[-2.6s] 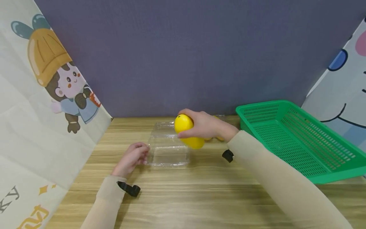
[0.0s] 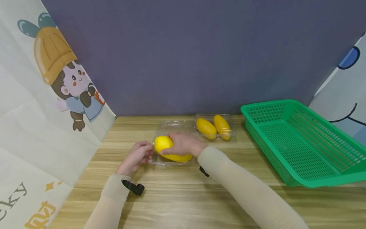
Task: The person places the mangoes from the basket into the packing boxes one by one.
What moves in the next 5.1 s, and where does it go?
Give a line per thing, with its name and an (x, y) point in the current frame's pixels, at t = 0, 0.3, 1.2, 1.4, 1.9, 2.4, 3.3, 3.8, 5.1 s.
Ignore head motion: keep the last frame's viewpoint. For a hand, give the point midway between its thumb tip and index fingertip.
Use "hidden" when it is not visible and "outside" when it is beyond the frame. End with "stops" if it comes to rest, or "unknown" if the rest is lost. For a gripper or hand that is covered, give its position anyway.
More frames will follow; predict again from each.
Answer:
large yellow mango: (172, 150) (172, 151) (162, 155) stops
clear plastic clamshell box: (173, 149) (173, 149) (173, 150) (171, 150) (168, 150) (166, 150) (163, 152) (162, 152) (163, 149)
left hand: (154, 149) (154, 149) (153, 149) (151, 149) (148, 150) (145, 151) (142, 153) (140, 155) (140, 130)
right hand: (165, 146) (168, 147) (177, 135) (181, 134) (185, 134) stops

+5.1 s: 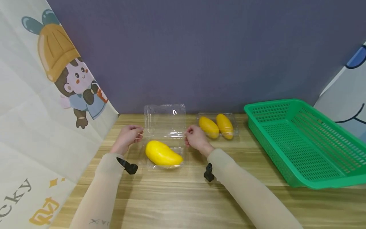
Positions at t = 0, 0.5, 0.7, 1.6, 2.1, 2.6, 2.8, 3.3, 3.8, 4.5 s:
left hand: (143, 129) (144, 130) (143, 129) (143, 132) (144, 138) (146, 140) stops
right hand: (187, 134) (186, 134) (186, 133) (187, 131) (188, 136) (189, 138) (190, 139) (192, 150) (189, 165) (188, 166)

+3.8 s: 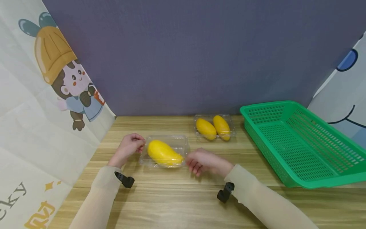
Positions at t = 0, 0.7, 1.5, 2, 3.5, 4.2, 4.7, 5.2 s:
large yellow mango: (164, 154) (164, 154) (174, 154) (179, 155) (200, 158) (208, 159) (211, 158) (212, 158)
clear plastic clamshell box: (165, 151) (166, 152) (174, 151) (179, 152) (200, 155) (208, 156) (211, 156) (212, 156)
left hand: (144, 142) (145, 142) (150, 159) (156, 167) (178, 172) (186, 173) (189, 173) (190, 173)
right hand: (187, 166) (186, 168) (196, 167) (203, 168) (227, 173) (236, 173) (239, 174) (240, 174)

